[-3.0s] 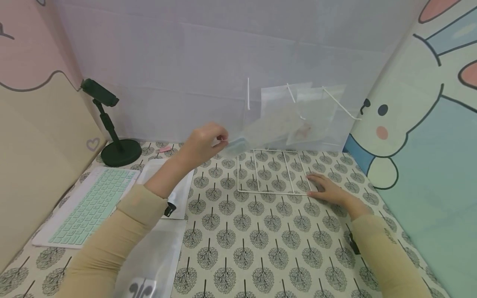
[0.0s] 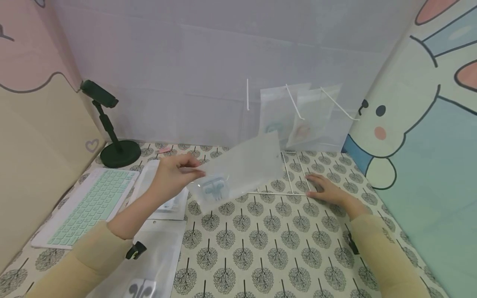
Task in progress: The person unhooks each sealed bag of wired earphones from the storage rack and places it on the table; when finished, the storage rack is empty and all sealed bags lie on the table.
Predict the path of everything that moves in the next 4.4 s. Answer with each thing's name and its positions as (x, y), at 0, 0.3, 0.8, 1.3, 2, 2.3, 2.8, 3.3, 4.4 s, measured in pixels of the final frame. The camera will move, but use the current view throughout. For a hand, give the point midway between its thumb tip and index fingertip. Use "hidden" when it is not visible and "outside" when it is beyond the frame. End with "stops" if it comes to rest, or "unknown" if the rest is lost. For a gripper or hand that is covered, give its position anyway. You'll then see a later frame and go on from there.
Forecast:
sealed bag with blue earphones: (236, 171) (235, 182) (231, 208) (215, 215) (213, 228) (213, 231) (211, 234) stops
left hand: (201, 174) (201, 185) (201, 210) (196, 210) (196, 230) (195, 235) (192, 240) (196, 221) (245, 136)

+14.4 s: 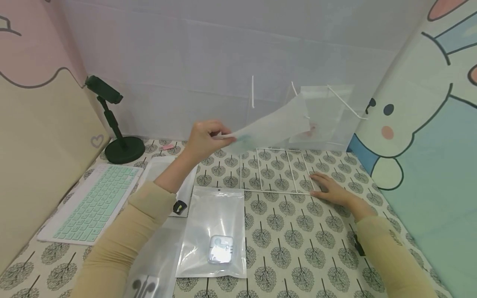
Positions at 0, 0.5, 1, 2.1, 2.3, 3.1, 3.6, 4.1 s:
sealed bag with teal earphones: hidden (268, 124) (271, 125) (264, 137) (253, 145) (236, 160) (228, 185) (230, 200)

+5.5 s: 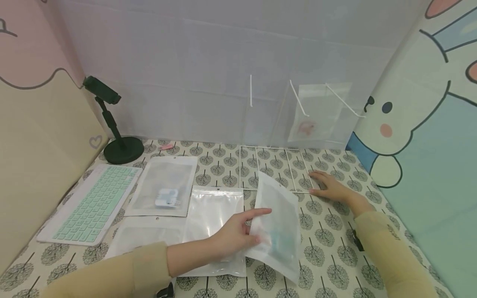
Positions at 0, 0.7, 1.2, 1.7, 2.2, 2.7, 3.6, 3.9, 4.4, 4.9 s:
sealed bag with teal earphones: (276, 225) (279, 231) (282, 234) stops
left hand: (264, 225) (265, 236) (262, 242) (254, 235) (250, 189) (245, 171) (241, 171) (240, 172) unknown

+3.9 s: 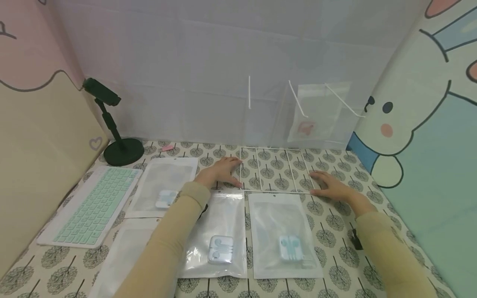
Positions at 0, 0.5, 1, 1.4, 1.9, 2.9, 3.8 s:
right hand: (309, 182) (323, 153) (335, 124) (342, 111) (334, 110) (334, 110) (332, 106)

